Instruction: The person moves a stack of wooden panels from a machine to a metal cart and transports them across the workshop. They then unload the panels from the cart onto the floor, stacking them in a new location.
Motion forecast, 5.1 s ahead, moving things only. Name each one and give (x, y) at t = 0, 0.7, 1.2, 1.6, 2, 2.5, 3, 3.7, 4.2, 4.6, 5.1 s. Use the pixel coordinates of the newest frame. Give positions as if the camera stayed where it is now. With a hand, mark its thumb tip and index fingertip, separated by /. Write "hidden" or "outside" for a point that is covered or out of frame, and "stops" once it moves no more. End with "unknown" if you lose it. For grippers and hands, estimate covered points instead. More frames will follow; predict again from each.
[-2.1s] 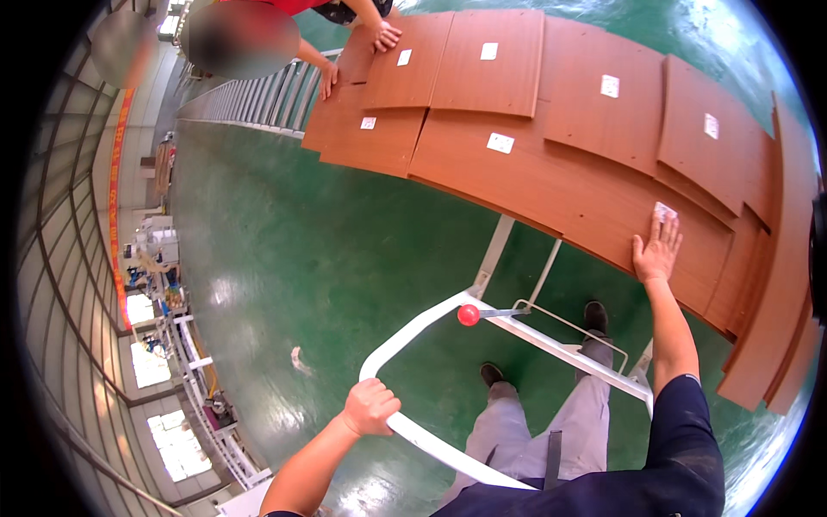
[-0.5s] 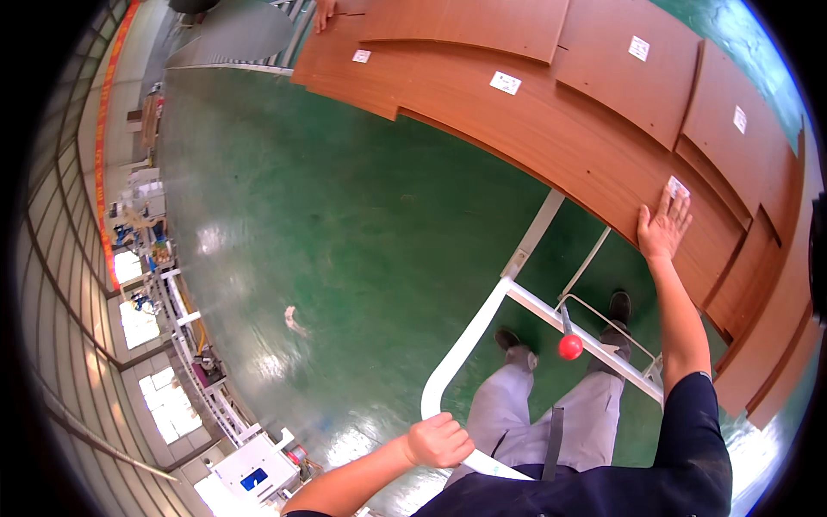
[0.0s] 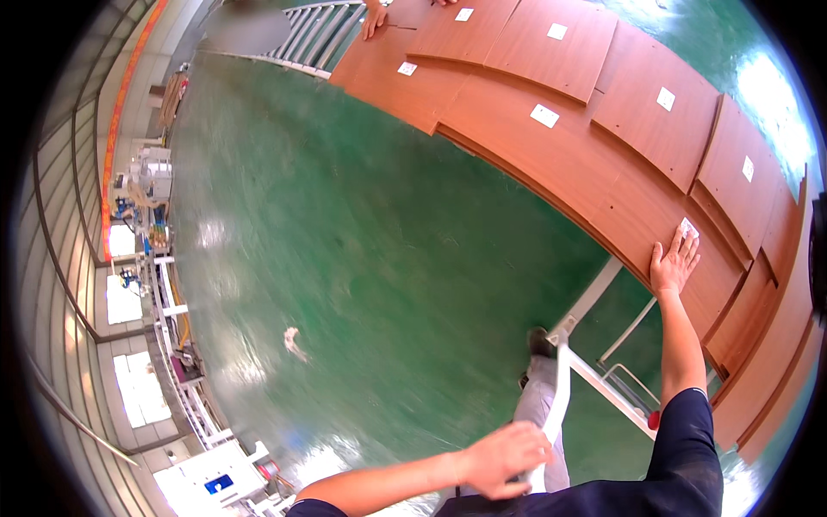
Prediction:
stack of brown wooden panels: (614, 149) (601, 132) (573, 110) (579, 97) (554, 70) (539, 66) (601, 96) (630, 131) (559, 64) (562, 70) (555, 69)
left hand: (527, 482)/(552, 455) (537, 183)/(497, 138) (514, 171)/(474, 129) (511, 166)/(473, 125) (523, 161)/(488, 123) (509, 159)/(478, 127) (495, 155)/(457, 118) (481, 153)/(447, 112) (497, 146)/(462, 107) stops
right hand: (660, 245)/(682, 226) (658, 256)/(684, 232) (649, 251)/(678, 224) (643, 261)/(670, 224) (628, 238)/(630, 180) (618, 238)/(622, 184) (625, 229)/(619, 182) (610, 220)/(612, 181) (622, 223)/(621, 180) (619, 224)/(624, 183) (614, 226)/(618, 185)

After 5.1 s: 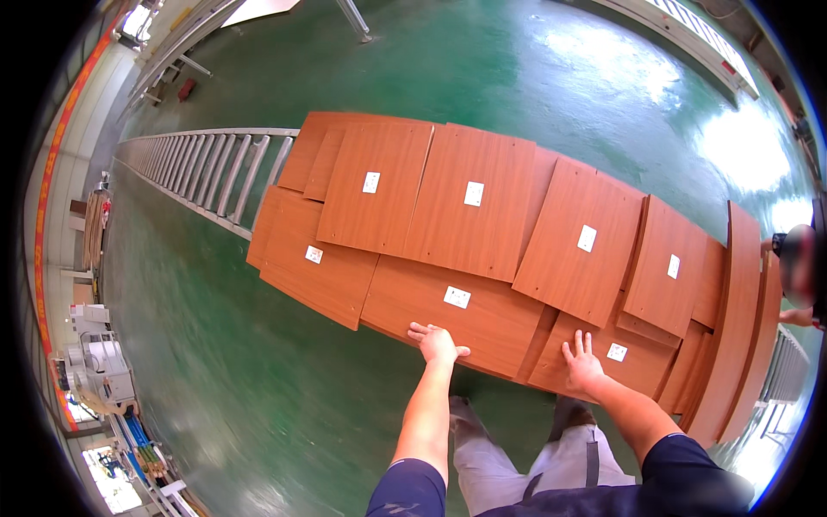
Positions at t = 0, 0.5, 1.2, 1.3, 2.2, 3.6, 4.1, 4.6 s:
stack of brown wooden panels: (498, 258) (539, 275) (485, 255) (483, 245) (412, 242) hidden (222, 196) (293, 216)
left hand: (467, 352)/(427, 325) (467, 353)/(424, 325) (473, 349)/(437, 321) (475, 349)/(441, 319) (323, 505)/(324, 509) (171, 353)/(178, 355) (172, 357)/(178, 359) (180, 328)/(186, 322)
right hand: (571, 379)/(567, 344) (572, 372)/(567, 342) (571, 376)/(575, 340) (576, 373)/(577, 337) (321, 322)/(326, 304) unknown

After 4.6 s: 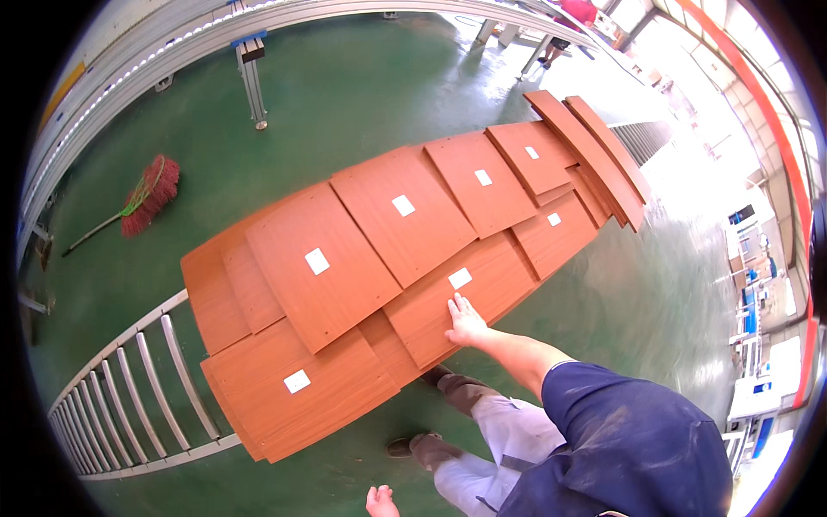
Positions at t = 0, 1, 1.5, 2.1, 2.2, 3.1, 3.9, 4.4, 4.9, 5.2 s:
stack of brown wooden panels: (420, 252) (454, 232) (427, 237) (432, 226) (437, 246) (418, 246) (437, 249) (416, 245) (431, 244) (428, 240)
left hand: (386, 487)/(377, 485) (545, 502)/(527, 507) (634, 468)/(623, 477) outside outside outside (331, 430)/(333, 444) (390, 413)/(409, 421) (449, 338)/(442, 352) (445, 338)/(441, 348)
right hand: (448, 332)/(452, 300) (536, 275)/(513, 258) (488, 329)/(453, 302) (493, 314)/(463, 286) (505, 334)/(471, 307) (462, 353)/(425, 318) (554, 260)/(545, 237) (553, 261)/(544, 231) (548, 260)/(539, 229) (546, 262)/(539, 232)

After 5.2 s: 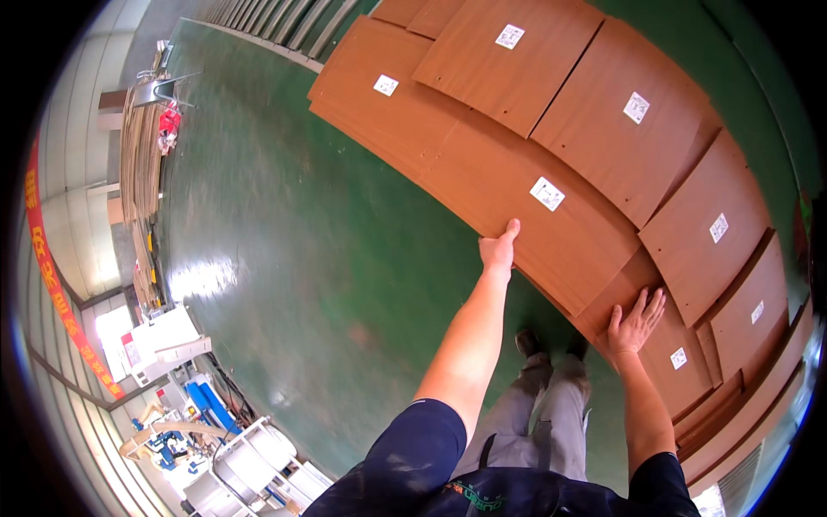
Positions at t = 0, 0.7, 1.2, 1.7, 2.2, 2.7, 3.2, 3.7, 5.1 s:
stack of brown wooden panels: (594, 168) (590, 173) (604, 170) (598, 181) (604, 183) (596, 168) (609, 158) (592, 130) outside
left hand: (514, 220)/(508, 223) (512, 216)/(501, 221) (519, 211)/(507, 218) (511, 209)/(501, 214) (513, 199)/(495, 205) (511, 200)/(477, 200) (308, 369)/(306, 374) (266, 178)/(272, 175) outside
right hand: (621, 306)/(649, 288) (616, 309)/(646, 291) (619, 303)/(647, 286) (613, 305)/(643, 287) (598, 312)/(639, 282) (594, 302)/(637, 271) (556, 247)/(578, 229) (418, 168)/(444, 165) outside

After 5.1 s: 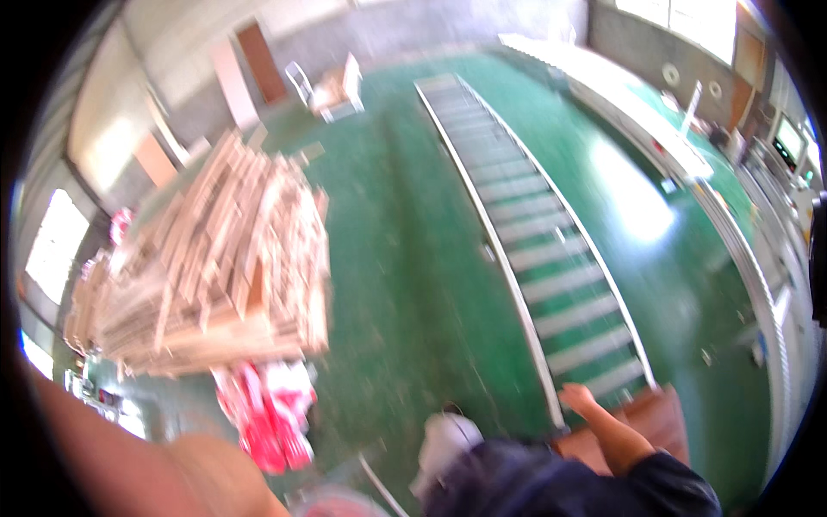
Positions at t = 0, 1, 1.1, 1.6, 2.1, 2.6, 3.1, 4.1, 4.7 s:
metal roller cart with white handle: (530, 47) (530, 47) (530, 47) (530, 47) (530, 47) (530, 47) (530, 47) (530, 47) (605, 97)
left hand: (536, 391)/(575, 287) (409, 104)/(403, 104) (386, 120)/(382, 124) (425, 76)/(426, 74) (401, 110)/(399, 111) (449, 59)/(449, 59) (458, 62)/(458, 63) (575, 77)/(579, 77) (591, 89)/(593, 89)
right hand: (581, 412)/(579, 413) (495, 170)/(501, 174) (469, 133)/(473, 136) (476, 163)/(477, 168) (467, 76)/(469, 78) (466, 92)/(467, 96) (488, 78)/(489, 82) (544, 80)/(545, 83) (536, 67)/(533, 68)

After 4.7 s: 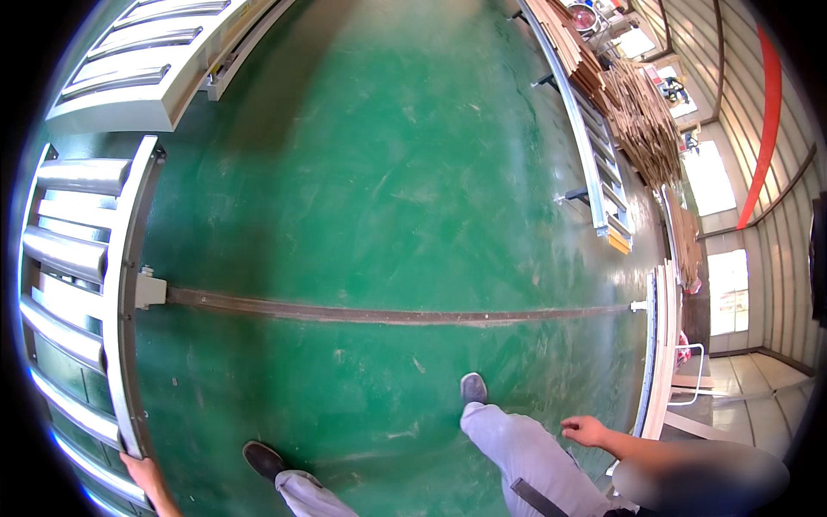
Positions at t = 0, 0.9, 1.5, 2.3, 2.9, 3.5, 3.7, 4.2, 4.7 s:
metal roller cart with white handle: (78, 349) (82, 424) hidden hidden hidden outside outside hidden hidden
left hand: (137, 453)/(121, 446) (195, 493)/(155, 486) outside outside outside outside outside outside outside
right hand: (563, 432)/(563, 423) (570, 477)/(569, 462) (653, 417)/(645, 402) (638, 495)/(635, 483) (631, 485)/(630, 471) (688, 473)/(696, 469) (778, 383)/(798, 368) (776, 335)/(802, 300) (728, 477)/(758, 453)

